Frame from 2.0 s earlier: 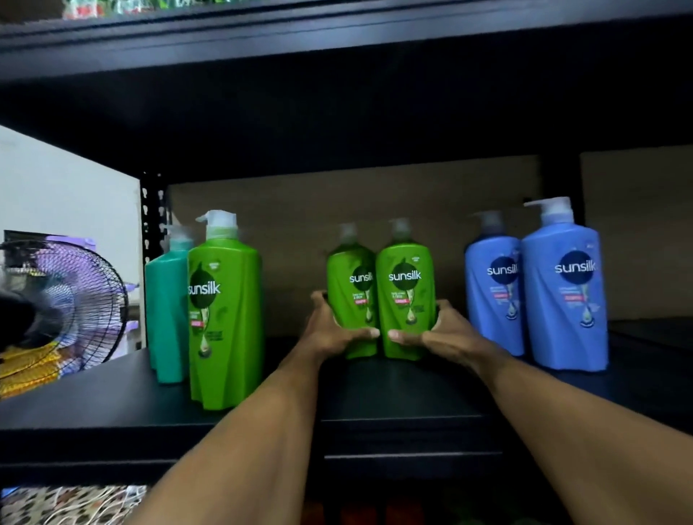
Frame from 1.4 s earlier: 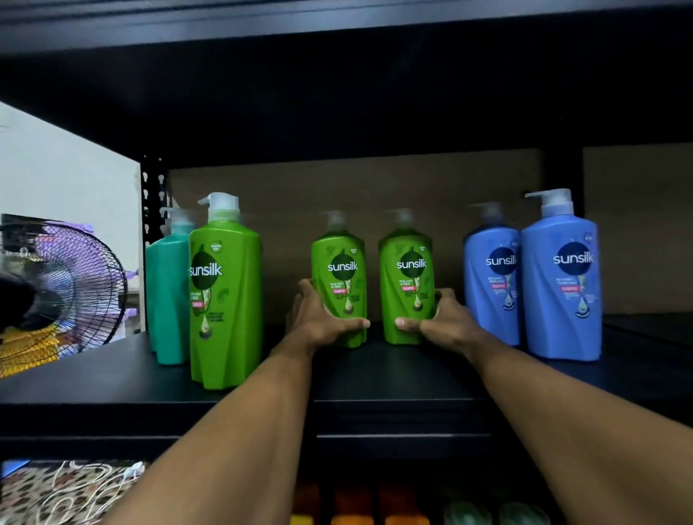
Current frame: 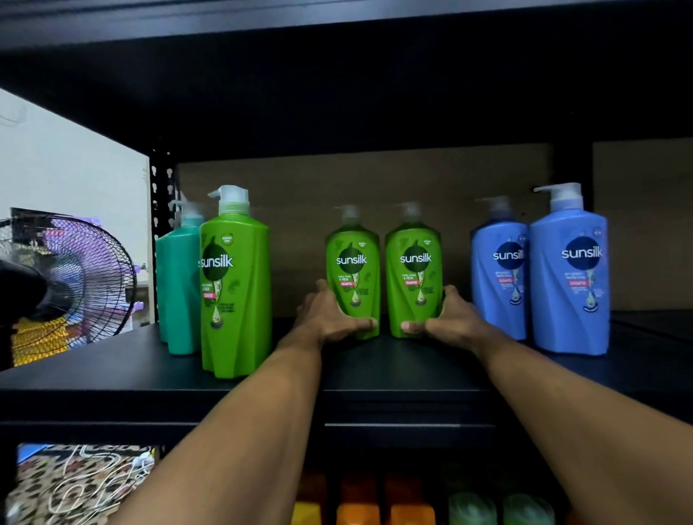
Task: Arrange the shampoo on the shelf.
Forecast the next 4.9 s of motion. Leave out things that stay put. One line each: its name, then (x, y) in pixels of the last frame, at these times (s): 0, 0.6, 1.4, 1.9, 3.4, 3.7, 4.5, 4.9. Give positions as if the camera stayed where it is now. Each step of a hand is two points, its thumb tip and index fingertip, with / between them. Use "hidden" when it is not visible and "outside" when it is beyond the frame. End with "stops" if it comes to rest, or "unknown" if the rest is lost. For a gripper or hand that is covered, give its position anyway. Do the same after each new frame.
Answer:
lime green Sunsilk pump bottle: (414, 276) (414, 276) (428, 277) stops
lime green Sunsilk pump bottle: (235, 292) (235, 292) (235, 292) (235, 292) (391, 280) stops
left hand: (377, 323)/(331, 292) (374, 323)/(333, 294) (379, 335)/(323, 287) (355, 347)/(345, 301) (437, 316)/(366, 299) (434, 324)/(363, 291) (432, 327)/(362, 289) (426, 320)/(362, 288)
right hand: (400, 327)/(436, 297) (400, 328)/(432, 297) (419, 341)/(455, 307) (423, 351)/(429, 352) (444, 348)/(439, 346) (443, 348)/(440, 345) (443, 347)/(440, 342) (451, 346)/(455, 351)

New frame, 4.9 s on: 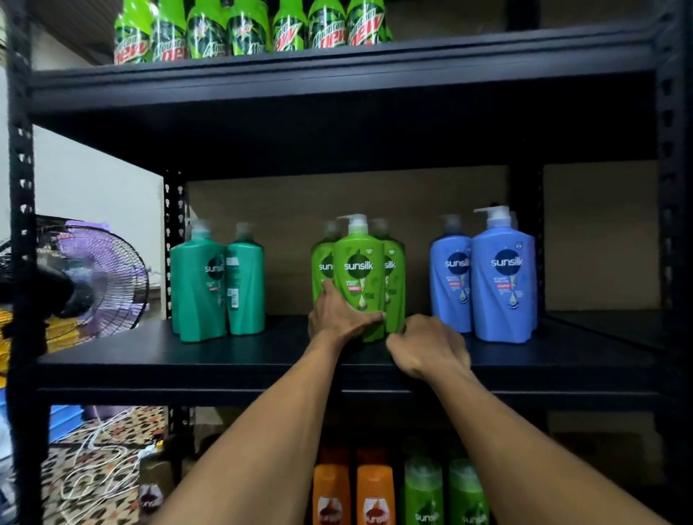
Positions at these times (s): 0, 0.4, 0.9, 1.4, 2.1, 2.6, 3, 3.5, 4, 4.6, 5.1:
teal Sunsilk pump bottle: (200, 287) (200, 287) (200, 287) (216, 287) (315, 289) stops
left hand: (387, 314)/(338, 289) (389, 318)/(337, 285) (228, 308)/(176, 273) (245, 315)/(210, 301) (334, 330)/(307, 301) (195, 322)/(166, 297) (214, 321)/(197, 302) stops
right hand: (401, 333)/(407, 338) (396, 326)/(395, 329) (285, 341)/(283, 341) (290, 338)/(299, 344) (354, 356)/(355, 335) (198, 324)/(208, 286) (224, 304)/(263, 283) (228, 288)/(251, 291) (227, 291)/(259, 282) (225, 286)/(247, 282) (221, 296)/(245, 287)

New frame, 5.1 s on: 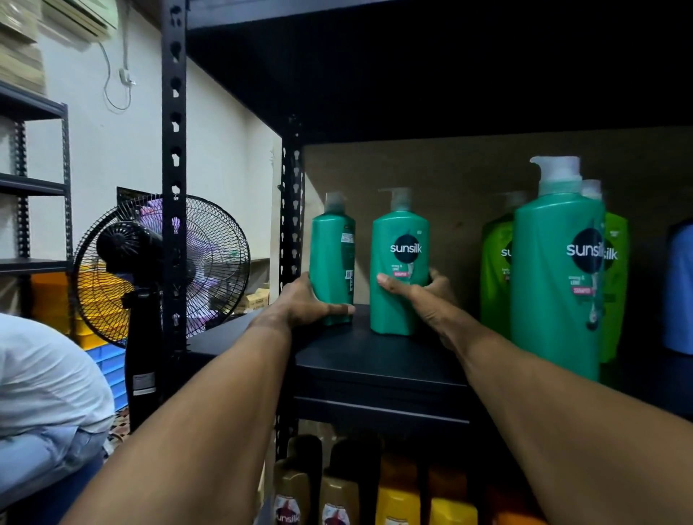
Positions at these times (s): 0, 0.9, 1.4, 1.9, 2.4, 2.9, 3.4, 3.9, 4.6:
left hand: (356, 313)/(329, 284) (356, 311)/(324, 283) (348, 276)/(325, 263) (368, 292)/(331, 263) (368, 293)/(348, 280) (360, 318)/(326, 284) (364, 314)/(329, 275) (364, 315)/(329, 276) (364, 317)/(324, 278)
right hand: (377, 282)/(400, 273) (382, 299)/(417, 277) (384, 305)/(414, 282) (384, 305)/(415, 286) (381, 307)/(414, 287) (385, 306)/(417, 286) (386, 308)/(419, 287) (385, 309)/(417, 289) (387, 320)/(424, 292)

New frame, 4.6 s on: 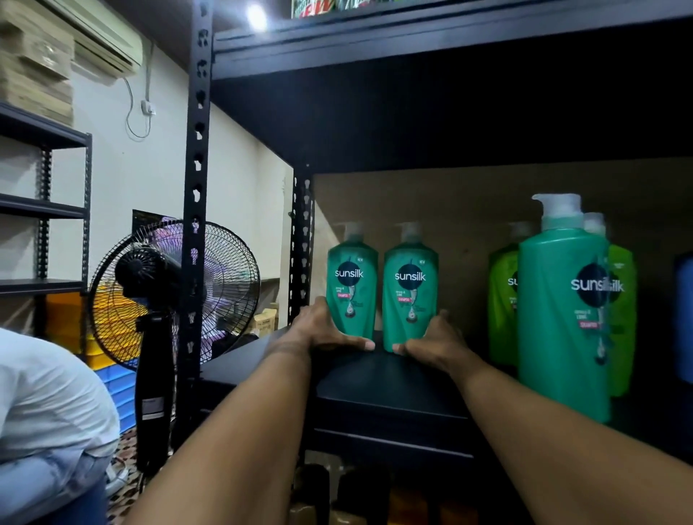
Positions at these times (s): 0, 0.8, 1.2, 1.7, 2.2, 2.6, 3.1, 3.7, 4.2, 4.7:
teal Sunsilk pump bottle: (564, 319) (564, 319) (561, 316) (422, 306) (374, 297) stops
teal Sunsilk pump bottle: (352, 291) (339, 283) stops
left hand: (373, 344)/(333, 304) (590, 373)/(481, 297) (639, 366)/(523, 315) (478, 356)/(393, 301) (411, 337)/(353, 300) (397, 336)/(349, 298) (399, 341)/(349, 302) stops
right hand: (395, 347)/(432, 319) (672, 422)/(675, 374) (656, 419)/(641, 413) (488, 386)/(482, 376) (430, 359)/(434, 353) (430, 361)/(435, 353) (428, 359)/(432, 337) stops

